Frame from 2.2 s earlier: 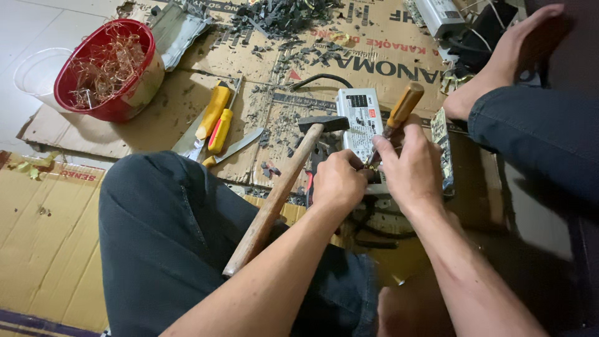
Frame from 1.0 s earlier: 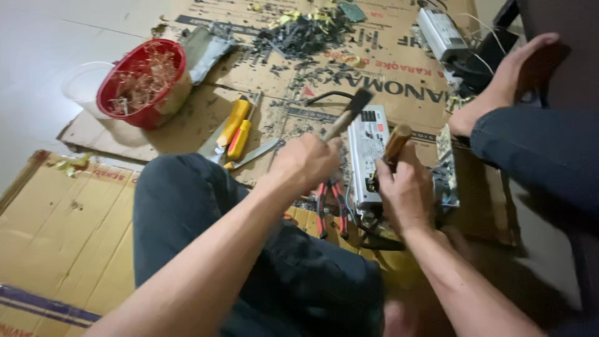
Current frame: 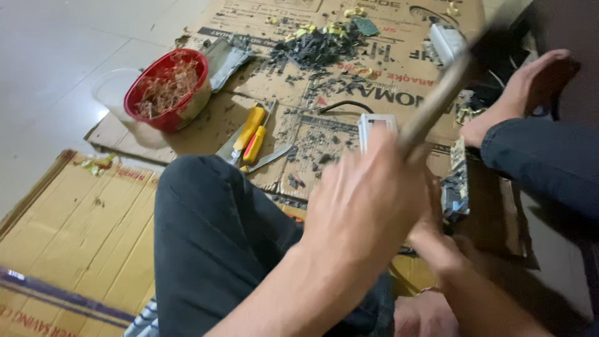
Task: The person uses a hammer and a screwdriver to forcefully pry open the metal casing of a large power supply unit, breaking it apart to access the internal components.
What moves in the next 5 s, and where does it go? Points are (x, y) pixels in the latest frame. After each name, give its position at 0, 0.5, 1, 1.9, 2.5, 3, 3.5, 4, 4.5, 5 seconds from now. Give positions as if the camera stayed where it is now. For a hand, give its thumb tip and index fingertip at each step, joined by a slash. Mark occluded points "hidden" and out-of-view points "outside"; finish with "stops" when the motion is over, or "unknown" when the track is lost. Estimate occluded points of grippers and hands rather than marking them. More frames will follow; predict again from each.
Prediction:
wooden-handled hammer: (398, 161) (364, 146) (371, 168) (305, 146) (294, 183) stops
screwdriver with amber-brown handle: (409, 159) (408, 162) (411, 161) (401, 160) (385, 179) (352, 195) (354, 187) (356, 192) (362, 197) (365, 184)
small yellow-taped transformer: hidden hidden hidden (381, 188) (390, 178) (376, 180) (381, 184) (381, 187) (380, 185) (385, 171)
left hand: (421, 143)/(391, 169) (398, 126)/(377, 163) (405, 151)/(377, 186) (337, 141)/(321, 155) (382, 184)/(375, 197) (362, 197)/(355, 209) (353, 184)/(342, 190) (358, 191)/(358, 194) (361, 209)/(361, 209) (358, 192)/(364, 199)
right hand: (404, 164)/(396, 162) (397, 168)/(407, 164) (401, 174)/(407, 166) (384, 181)/(398, 175) (386, 184)/(382, 165) (378, 171)/(386, 168) (386, 180)/(379, 172) (384, 186)/(385, 181) (377, 187)/(387, 181) (391, 161)/(393, 171)

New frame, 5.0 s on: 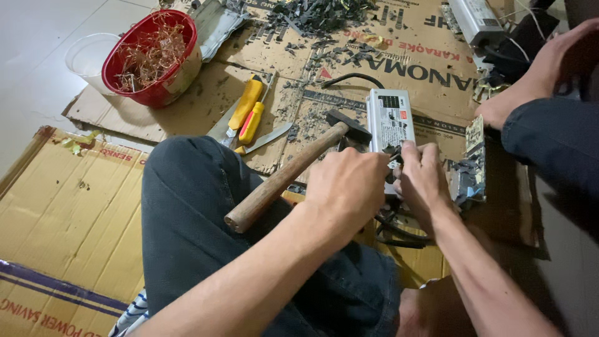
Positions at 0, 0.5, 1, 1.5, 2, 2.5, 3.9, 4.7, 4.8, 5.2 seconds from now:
screwdriver with amber-brown handle: (376, 171) (373, 168) (382, 167) (395, 162) (382, 171) hidden (368, 167) (369, 164) (372, 167) (376, 163)
small yellow-taped transformer: (396, 154) (399, 149) (404, 147) (423, 154) (398, 166) (388, 178) (394, 166) stops
left hand: (368, 181)/(374, 188) (381, 168)/(391, 170) (375, 180)/(386, 170) (405, 160)/(410, 163) (374, 183)/(378, 183) (364, 178)/(367, 185) (373, 175)/(368, 178) (372, 176)/(367, 181) (374, 170)/(369, 178) (370, 174)/(369, 180)
right hand: (404, 143)/(404, 154) (414, 136)/(419, 148) (418, 136)/(416, 144) (431, 138)/(412, 152) (405, 152)/(403, 154) (393, 161)/(392, 166) (389, 168)/(401, 167) (386, 172)/(399, 168) (394, 168)/(403, 167) (395, 164)/(402, 168)

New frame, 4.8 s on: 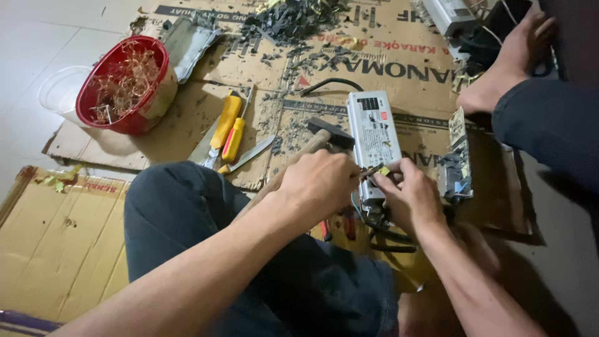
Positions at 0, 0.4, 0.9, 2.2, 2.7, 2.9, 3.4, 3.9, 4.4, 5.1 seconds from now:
screwdriver with amber-brown handle: (354, 177) (358, 172) (374, 162) hidden hidden hidden hidden (400, 148) (440, 127) (442, 158)
small yellow-taped transformer: (380, 172) (381, 172) (389, 171) (393, 170) (399, 172) (397, 169) (399, 168) (396, 157) (396, 165) (368, 169)
left hand: (356, 180)/(352, 188) (353, 184)/(353, 190) (371, 160)/(368, 166) (378, 142)/(373, 145) (395, 133)/(389, 145) (399, 122)/(392, 137) (401, 133)/(395, 143) (413, 154)/(409, 154) (395, 158)/(373, 151) (357, 169)/(363, 159)
right hand: (378, 172)/(389, 169) (379, 169)/(387, 171) (390, 161)/(387, 166) (382, 171)/(392, 165) (389, 171)/(395, 164) (386, 169)/(394, 172) (386, 168)/(392, 170) (393, 154)/(391, 160) (403, 141)/(414, 147) (412, 150)/(407, 158)

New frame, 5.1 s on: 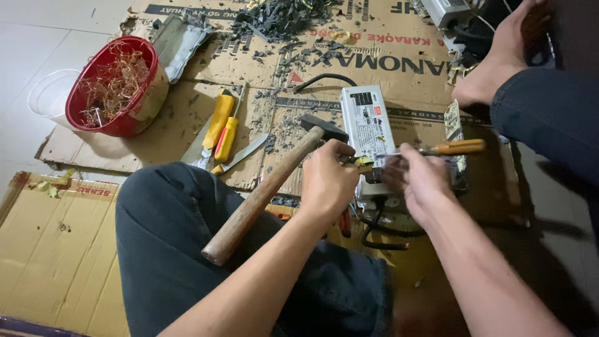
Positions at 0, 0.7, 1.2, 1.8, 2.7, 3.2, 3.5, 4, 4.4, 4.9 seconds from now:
screwdriver with amber-brown handle: (435, 151) (396, 157) stops
small yellow-taped transformer: (360, 164) (356, 160) (363, 154) (378, 141) (366, 147) (360, 146) (365, 143) (356, 149) (351, 163) (349, 158)
scrap of yellow tape: hidden hidden (366, 155) (322, 128) (296, 130) stops
left hand: (349, 164)/(355, 154) (355, 162)/(355, 146) (358, 145)/(358, 147) (319, 129)/(322, 133) (360, 146)/(359, 151) (357, 147)/(356, 150) (359, 146)/(353, 142) (353, 144)/(350, 147) (349, 161)/(350, 173) (344, 158)/(344, 167)
right hand: (405, 144)/(401, 152) (352, 144)/(364, 158) (368, 139)/(353, 154) (387, 123)/(377, 141) (371, 138)/(357, 143) (361, 136)/(362, 140) (372, 141)/(363, 143) (359, 154)/(361, 147) (365, 165)/(360, 160) (355, 155)/(358, 156)

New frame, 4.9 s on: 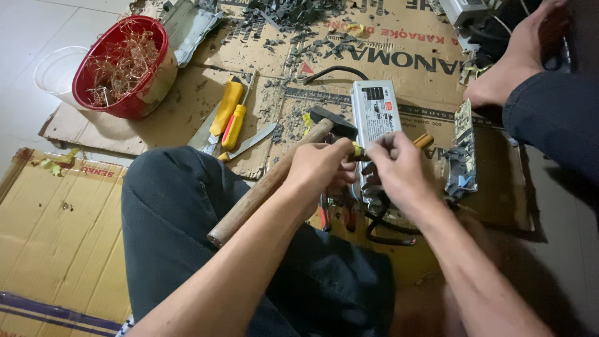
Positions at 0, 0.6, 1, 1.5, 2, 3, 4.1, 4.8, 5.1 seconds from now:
wooden-handled hammer: (276, 176) (275, 173) (259, 145) (259, 118) stops
small yellow-taped transformer: (359, 152) (401, 150) (408, 151) (393, 156) (382, 160) (368, 156) (373, 148) (371, 149) (367, 145)
yellow-handled knife: (232, 154) (232, 154) (232, 154) (232, 154) (232, 154) (284, 160) (318, 196) (311, 208) (308, 209)
left hand: (355, 150)/(354, 160) (315, 142)/(301, 143) (298, 143)/(289, 138) (296, 188)/(289, 184) (290, 194)/(282, 192) (323, 119)/(331, 115) (367, 154)/(374, 140) (362, 153)/(369, 139) (355, 150)/(362, 136)
right hand: (366, 148)/(368, 150) (406, 137)/(389, 138) (409, 137)/(398, 140) (390, 143)/(383, 141) (384, 148)/(373, 146) (378, 156)/(372, 145) (373, 150)/(371, 137) stops

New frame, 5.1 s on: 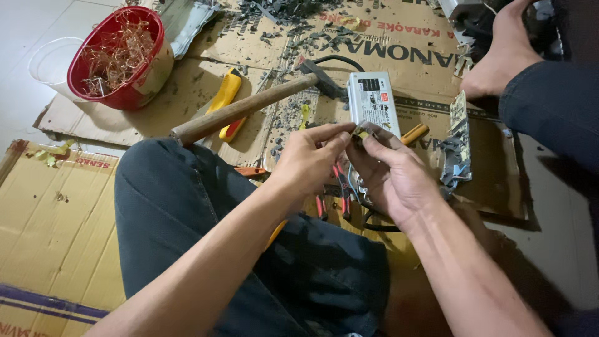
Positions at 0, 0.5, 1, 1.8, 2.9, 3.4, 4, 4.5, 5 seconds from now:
small yellow-taped transformer: (363, 132) (362, 134) (363, 135) (361, 137) (346, 150) (364, 149) (371, 132) (371, 133) (363, 145)
yellow-handled knife: (304, 195) (298, 196) (300, 198) (309, 183) (298, 184) (300, 167) (278, 170) (305, 184) (323, 188)
strip of yellow tape: hidden hidden hidden (353, 129) (337, 147) (343, 136) (374, 125) (369, 132) (378, 123)
left hand: (351, 137)/(359, 124) (349, 132)/(350, 120) (347, 137)/(355, 126) (368, 130)/(350, 130) (325, 140)/(324, 147) (327, 117)/(330, 123) (289, 138)/(279, 126) (356, 126)/(345, 142) (359, 137)/(353, 149)
right hand: (366, 139)/(366, 123) (367, 139)/(367, 121) (363, 137)/(366, 125) (367, 139)/(368, 127) (350, 142)/(345, 144) (363, 132)/(357, 140) (382, 130)/(368, 114) (369, 142)/(377, 121) (358, 144)/(362, 134)

